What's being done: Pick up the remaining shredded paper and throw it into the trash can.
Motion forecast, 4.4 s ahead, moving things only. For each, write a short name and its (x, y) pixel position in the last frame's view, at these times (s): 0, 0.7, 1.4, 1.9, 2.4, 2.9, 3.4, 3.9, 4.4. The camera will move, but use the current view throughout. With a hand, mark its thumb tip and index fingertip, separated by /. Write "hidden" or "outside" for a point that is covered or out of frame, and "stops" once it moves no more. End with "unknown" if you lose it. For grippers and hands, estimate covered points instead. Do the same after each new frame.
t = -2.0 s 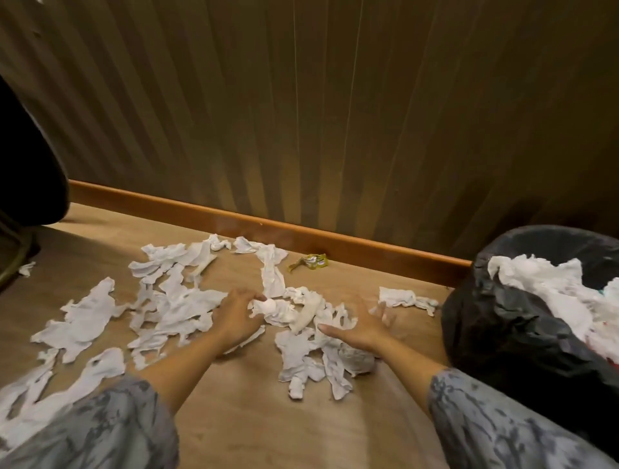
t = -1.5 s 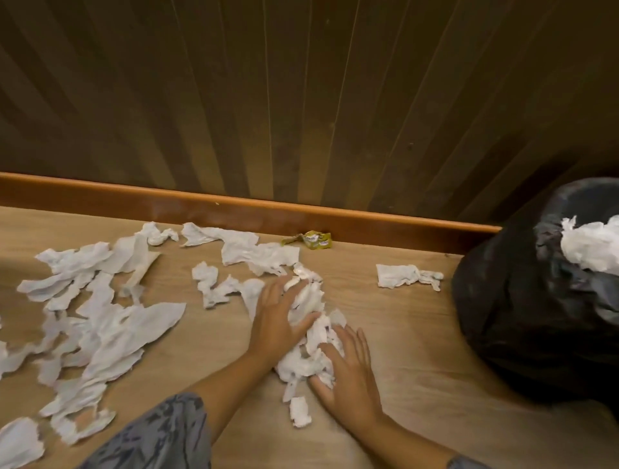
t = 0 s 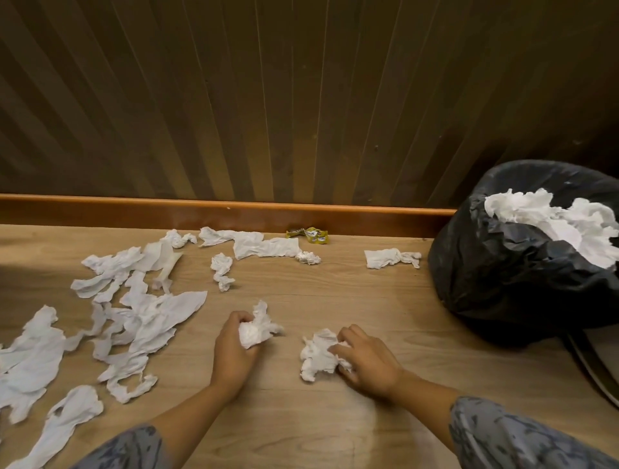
bunch of crumpled white tissue: (314, 350) (446, 193) (587, 213) hidden hidden hidden hidden hidden hidden
yellow wrapper: (310, 234) (310, 234) (310, 234) (310, 234) (310, 234) (310, 234) (273, 240) (294, 262) (366, 246)
wide white tissue strip: (271, 249) (271, 249) (271, 249) (271, 249) (271, 249) (271, 249) (250, 250) (275, 259) (350, 282)
narrow white tissue piece: (220, 236) (220, 236) (220, 236) (220, 236) (220, 236) (220, 236) (220, 236) (241, 242) (256, 256)
left hand: (267, 341)/(255, 321) (426, 200)/(418, 187) (600, 159)/(584, 170) (344, 278)/(354, 269) (315, 359)/(319, 359) (257, 274)/(241, 277) (236, 274)/(236, 265) (258, 248)/(250, 243) (258, 260)/(266, 250)
right hand: (337, 369)/(329, 351) (463, 198)/(475, 195) outside (366, 238)/(371, 243) (369, 264)/(379, 247) (343, 263)/(333, 259) (265, 258)/(276, 245) (305, 276)/(300, 264) (347, 277)/(353, 291)

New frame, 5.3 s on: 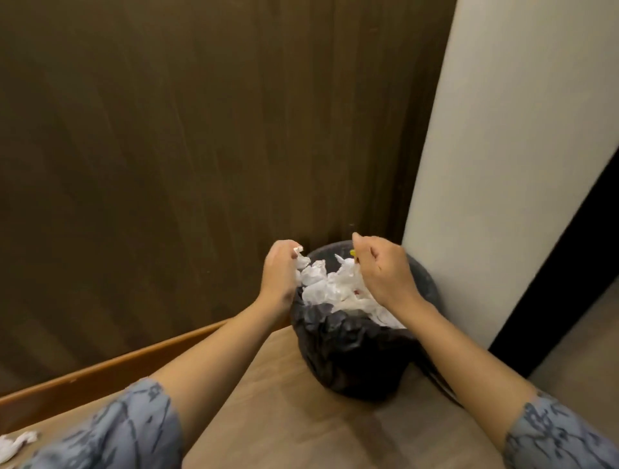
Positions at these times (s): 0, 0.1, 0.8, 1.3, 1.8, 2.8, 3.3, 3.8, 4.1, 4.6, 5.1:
yellow wrapper: (353, 253) (363, 263) (344, 291) stops
wide white tissue strip: (362, 281) (383, 264) hidden hidden hidden hidden hidden hidden hidden hidden hidden
narrow white tissue piece: (301, 259) (325, 255) hidden hidden hidden hidden hidden hidden hidden hidden hidden
bunch of torn white tissue strips: outside outside outside outside outside outside outside outside outside outside (163, 273)
handful of white tissue scraps: hidden hidden hidden hidden hidden hidden hidden hidden hidden outside (5, 355)
left hand: (296, 250)/(302, 253) (327, 259)/(330, 251) (162, 305)/(170, 289) outside unknown
right hand: (356, 234)/(365, 268) (367, 247)/(368, 270) (165, 307)/(175, 302) outside outside unknown

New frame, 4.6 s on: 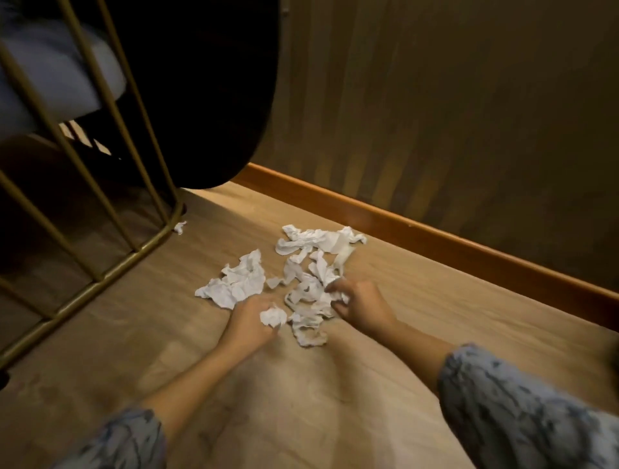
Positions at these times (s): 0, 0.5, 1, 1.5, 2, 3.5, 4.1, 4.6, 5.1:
bunch of torn white tissue strips: (339, 298) outside outside hidden hidden hidden hidden hidden hidden
handful of white tissue scraps: (273, 316) (550, 189) outside hidden hidden hidden hidden hidden hidden
triangular white tissue sheet: (235, 282) hidden hidden hidden hidden (233, 295) (241, 305) (276, 305) (301, 331)
tiny white tissue scrap: (180, 227) (180, 227) (180, 227) (180, 227) (180, 227) (184, 221) (195, 221) hidden hidden
left hand: (274, 325)/(275, 316) (562, 194)/(543, 213) outside outside (424, 208)/(436, 204) (195, 239)/(199, 229) (205, 239)/(204, 226) (265, 251)/(274, 251) (283, 297)/(286, 289)
right hand: (334, 303)/(325, 289) (603, 178)/(612, 176) outside outside (471, 183)/(476, 213) (226, 300)/(227, 294) (240, 316)/(232, 301) (280, 291)/(274, 294) (295, 326)/(304, 326)

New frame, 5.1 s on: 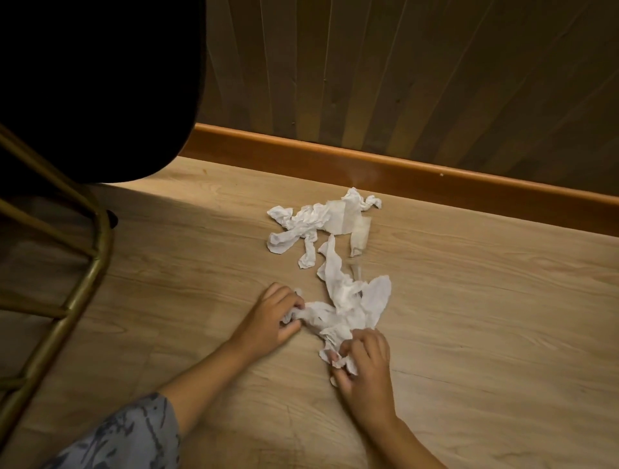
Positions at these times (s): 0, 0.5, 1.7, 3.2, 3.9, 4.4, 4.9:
triangular white tissue sheet: (340, 360) (404, 315) (587, 116) hidden hidden hidden hidden
large clump of shredded tissue: (343, 305) (294, 299) (456, 163) hidden hidden hidden hidden
crumpled cluster of tissue strips: (298, 226) (298, 226) (298, 226) (298, 226) (298, 226) (303, 222) (329, 212)
flat off-white tissue strip: (350, 215) (350, 215) (350, 215) (350, 215) (350, 215) (346, 214) (402, 249)
left hand: (301, 318)/(303, 305) (298, 270)/(279, 285) (522, 146)/(520, 131) outside (309, 248)/(288, 229) (331, 245)/(311, 209) (338, 210)/(340, 213)
right hand: (331, 355)/(343, 353) (406, 310)/(403, 291) (559, 138)/(567, 119) outside (380, 250)/(384, 232) (330, 229)/(341, 198) (393, 235)/(400, 232)

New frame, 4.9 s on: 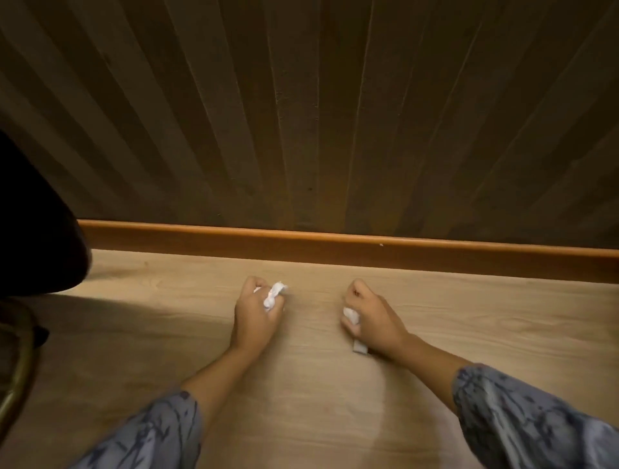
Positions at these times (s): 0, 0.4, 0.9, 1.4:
crumpled cluster of tissue strips: (274, 295) outside outside hidden
flat off-white tissue strip: (355, 327) outside hidden hidden
left hand: (277, 295)/(280, 298) (583, 284)/outside outside outside
right hand: (341, 315)/(348, 310) outside outside unknown

